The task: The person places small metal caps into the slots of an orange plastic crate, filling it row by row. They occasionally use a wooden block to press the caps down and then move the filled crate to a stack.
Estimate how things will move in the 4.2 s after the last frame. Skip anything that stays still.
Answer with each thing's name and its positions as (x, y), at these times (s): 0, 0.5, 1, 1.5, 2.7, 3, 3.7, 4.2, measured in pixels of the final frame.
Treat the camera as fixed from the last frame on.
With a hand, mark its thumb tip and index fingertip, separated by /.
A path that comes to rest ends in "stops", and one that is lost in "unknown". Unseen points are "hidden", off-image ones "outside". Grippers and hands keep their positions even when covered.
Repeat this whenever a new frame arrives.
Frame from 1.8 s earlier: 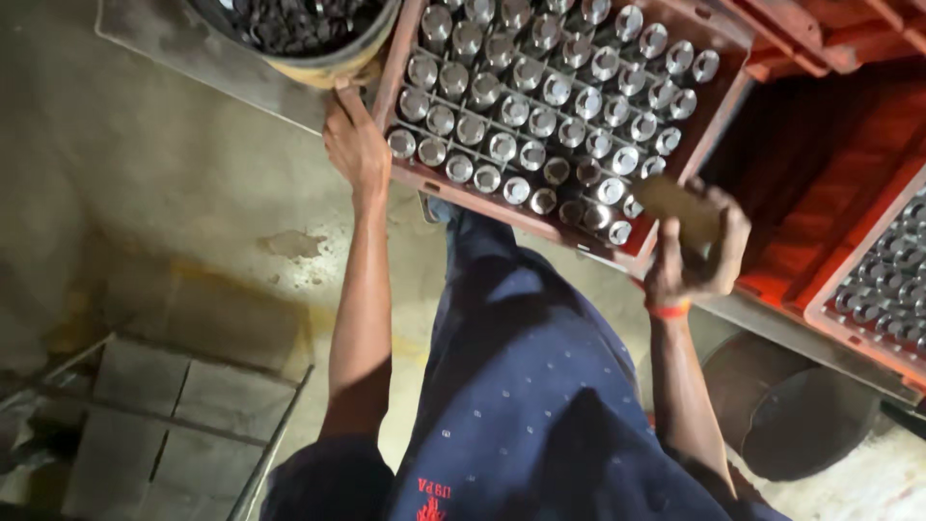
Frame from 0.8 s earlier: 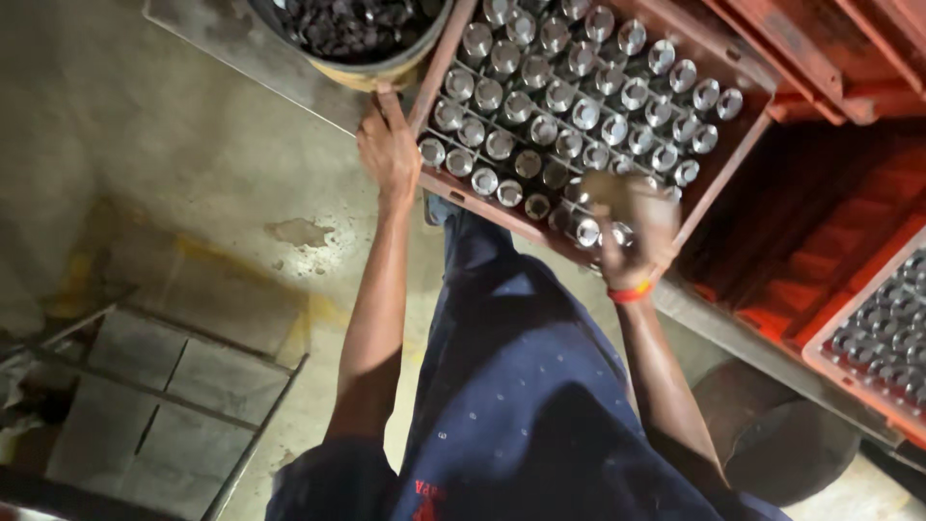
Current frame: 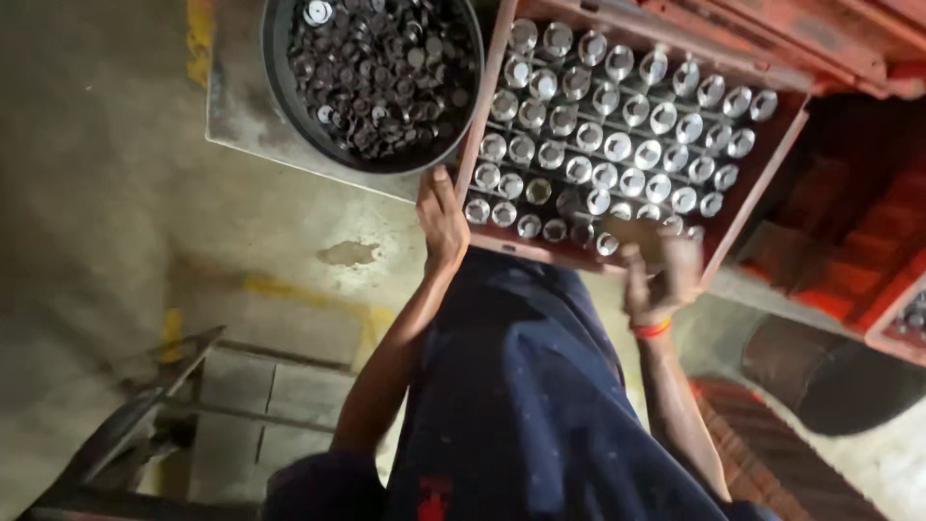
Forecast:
cream cylindrical pressing block: (642, 240) (682, 190) (719, 127) (674, 104) (740, 56) (661, 39) (681, 52) (657, 88)
left hand: (442, 175)/(443, 170) (441, 168)/(437, 154) (428, 165)/(424, 156) (414, 165)/(425, 157) (425, 167)/(436, 160) (436, 167)/(441, 159) (443, 160)/(448, 152) (444, 156)/(453, 147)
right hand: (627, 241)/(652, 225) (663, 193)/(689, 171) (700, 139)/(740, 108) (654, 120)/(678, 73) (741, 67)/(836, 17) (650, 42)/(673, 1) (680, 63)/(722, 19) (650, 96)/(683, 60)

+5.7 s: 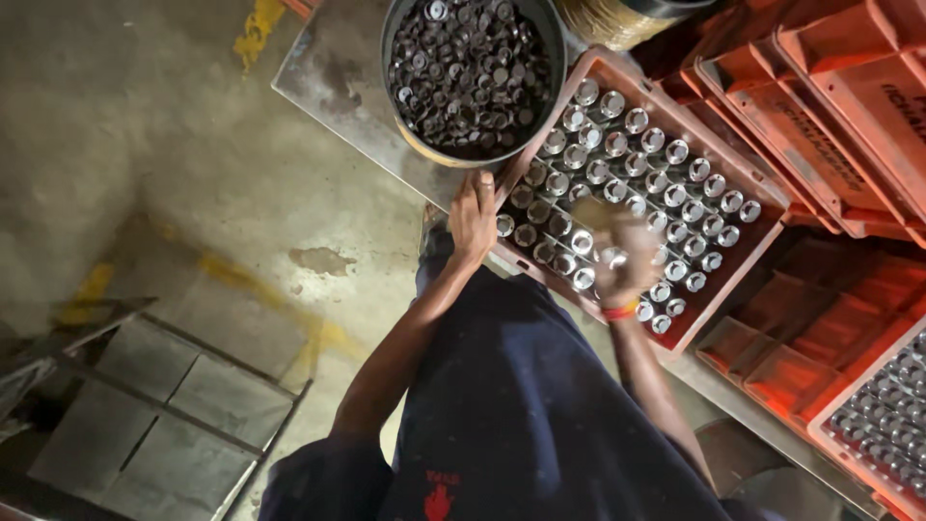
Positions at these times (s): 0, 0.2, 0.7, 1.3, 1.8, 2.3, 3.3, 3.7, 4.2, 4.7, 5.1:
cream cylindrical pressing block: (608, 221) (635, 234) (567, 262) (562, 236) (540, 201) (573, 211) (580, 190) (623, 142) (613, 112) (622, 134) (637, 96)
right hand: (597, 233)/(616, 211) (621, 245)/(651, 228) (553, 278)/(565, 263) (549, 248)/(562, 229) (542, 208)/(557, 191) (550, 225)/(569, 207) (581, 197)/(593, 181) (609, 154)/(635, 133) (602, 113)/(625, 86) (620, 137)/(651, 108) (644, 90)/(676, 56)

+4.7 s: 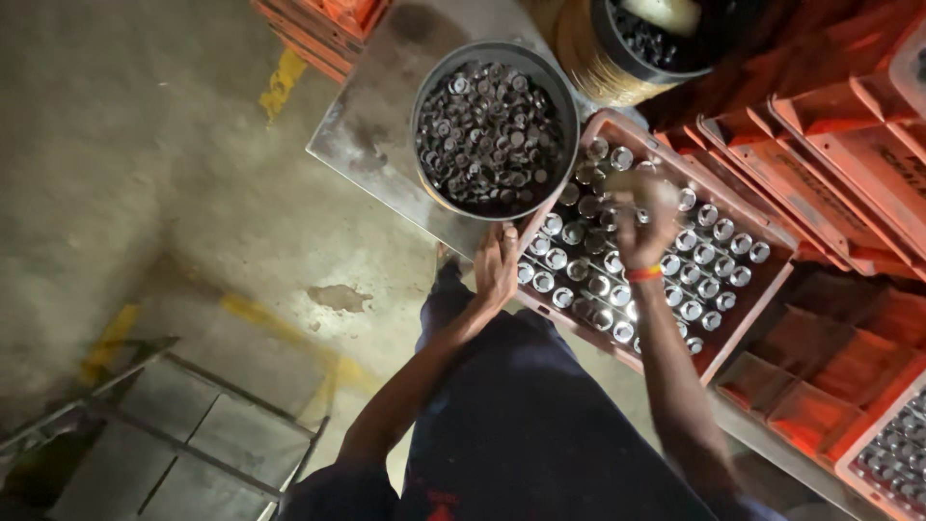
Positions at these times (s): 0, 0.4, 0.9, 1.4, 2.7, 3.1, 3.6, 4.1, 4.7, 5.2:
cream cylindrical pressing block: (634, 188) (646, 155) (645, 138) (652, 175) (512, 135) (482, 138) stops
orange crate of capped metal cylinders: (641, 249) (641, 249) (641, 249) (641, 249) (641, 249) (644, 266) (604, 249) (594, 282) (662, 321) (888, 420)
left hand: (511, 228)/(505, 210) (513, 228)/(505, 212) (513, 229)/(508, 214) (506, 219)/(496, 205) (515, 145)/(512, 111) (548, 186)/(545, 166) (530, 181)/(525, 172) (507, 192)/(500, 185) (498, 240)/(491, 231) (705, 325)/(696, 301)
right hand: (631, 189)/(659, 163) (652, 148)/(680, 118) (640, 139)/(651, 124) (650, 161)/(677, 131) (862, 421)/(866, 409) (696, 356)/(722, 332) (699, 283)/(681, 293) (665, 325)/(649, 326) (771, 355)/(752, 358) outside

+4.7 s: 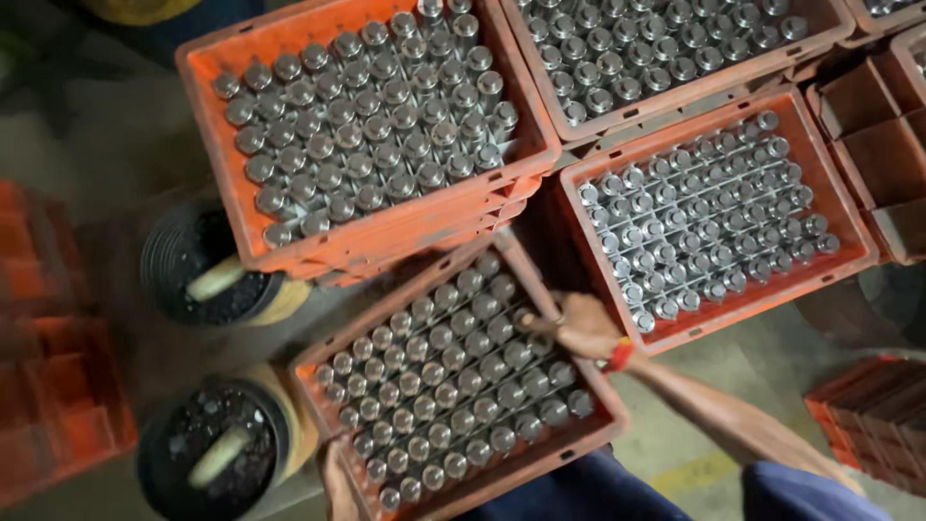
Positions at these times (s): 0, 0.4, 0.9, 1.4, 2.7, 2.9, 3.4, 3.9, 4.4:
orange crate of capped metal cylinders: (451, 388) (601, 295) (745, 210) (772, 208) (772, 208) (772, 208) (772, 208) (772, 208) hidden
left hand: (358, 430)/(354, 424) (470, 360)/(460, 344) (596, 254)/(556, 244) (526, 255)/(504, 238) (565, 190)/(531, 160) (547, 210)/(514, 181) (391, 468)/(387, 456) outside/(377, 516) (186, 513)/(168, 512)
right hand: (528, 322)/(544, 319) (699, 185)/(724, 203) outside outside outside outside (619, 413)/(618, 399) (522, 380)/(513, 370) (296, 391)/(307, 352)

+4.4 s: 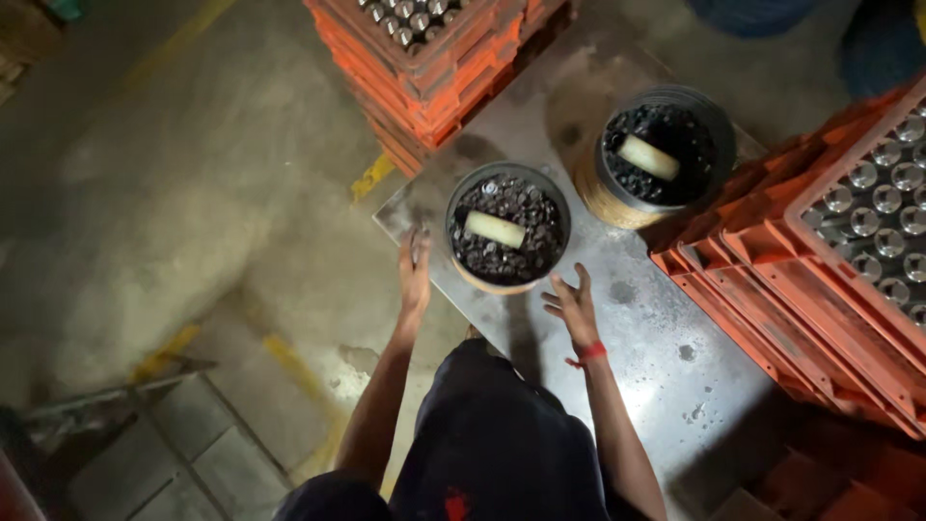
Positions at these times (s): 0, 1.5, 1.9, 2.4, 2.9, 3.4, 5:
orange crate of uncapped metal cylinders: (415, 17) (415, 17) (415, 17) outside outside (433, 100) (535, 284)
left hand: (430, 230)/(417, 212) (538, 299)/(546, 297) (409, 234)/(422, 229) (321, 183)/(347, 186) (317, 181)/(324, 182) (393, 22)/outside (495, 203)/(482, 209)
right hand: (556, 273)/(577, 261) (628, 370)/(646, 355) (555, 272)/(555, 258) (485, 8)/(497, 24) (479, 47)/(476, 50) (472, 227)/(469, 236) (670, 449)/(697, 433)

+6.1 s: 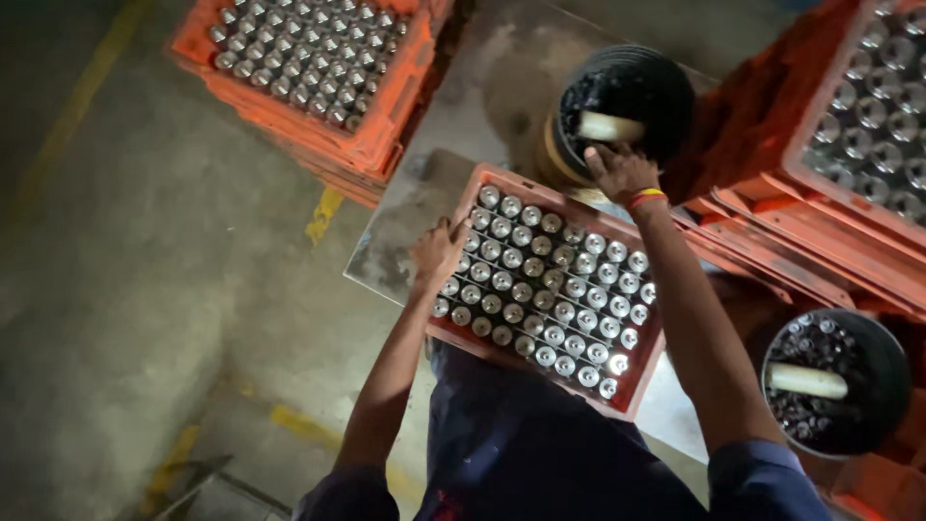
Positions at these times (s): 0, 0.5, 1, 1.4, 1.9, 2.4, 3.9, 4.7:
handful of small black caps: hidden hidden (601, 153) (637, 174) (562, 354) (511, 376) (437, 318) (467, 317)
left hand: (473, 217)/(451, 223) (472, 220)/(451, 229) (471, 221)/(451, 229) (466, 221)/(446, 208) (566, 333)/(586, 334) (499, 352)/(510, 351) (429, 294)/(446, 288) (462, 289)/(464, 282)
right hand: (580, 146)/(584, 136) (575, 148)/(576, 140) (574, 147)/(584, 138) (649, 140)/(635, 163) (549, 336)/(558, 341) (518, 357)/(514, 342) (488, 298)/(490, 289) (479, 296)/(477, 289)

